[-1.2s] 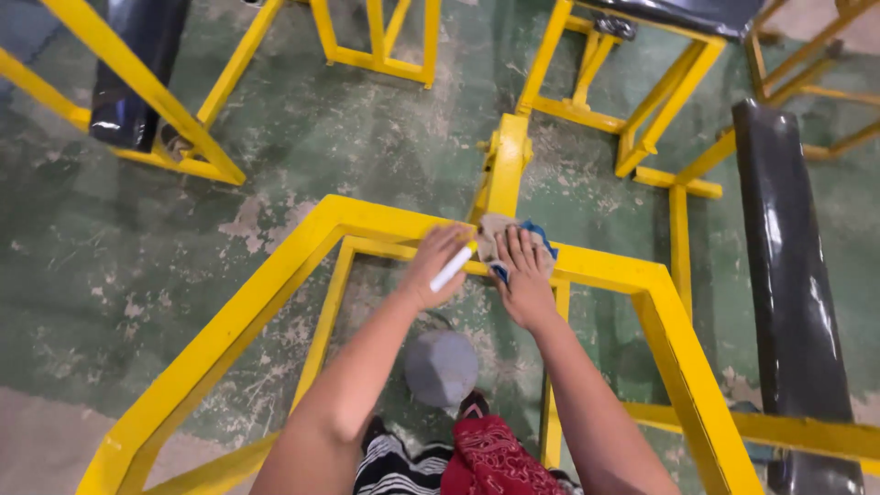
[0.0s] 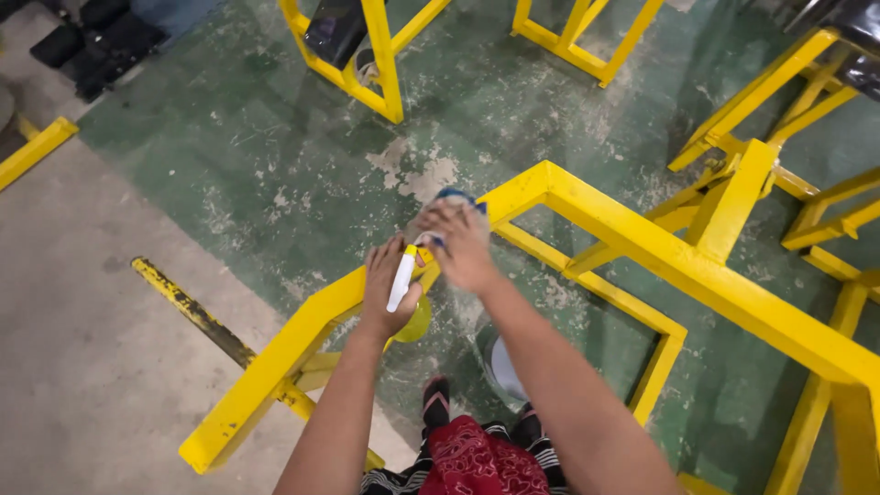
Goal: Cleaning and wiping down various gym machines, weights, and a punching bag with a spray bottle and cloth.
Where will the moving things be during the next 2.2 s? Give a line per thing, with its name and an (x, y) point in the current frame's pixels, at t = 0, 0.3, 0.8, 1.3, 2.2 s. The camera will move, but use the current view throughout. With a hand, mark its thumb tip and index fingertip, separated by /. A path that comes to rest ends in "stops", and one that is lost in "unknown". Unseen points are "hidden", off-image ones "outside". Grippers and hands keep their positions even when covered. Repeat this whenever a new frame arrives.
gray and blue cloth: (448, 219) (441, 232) (440, 222) (430, 227) (349, 309)
yellow spray bottle with white trigger head: (406, 292) (402, 301) (406, 327) (400, 332) (252, 343)
left hand: (417, 285)/(409, 247) (415, 294)/(415, 267) (427, 320)/(418, 283) (417, 326)/(415, 300) (270, 326)/(271, 303)
right hand: (426, 243)/(421, 225) (425, 261)/(418, 231) (424, 247)/(423, 217) (411, 253)/(405, 218) (316, 347)/(310, 315)

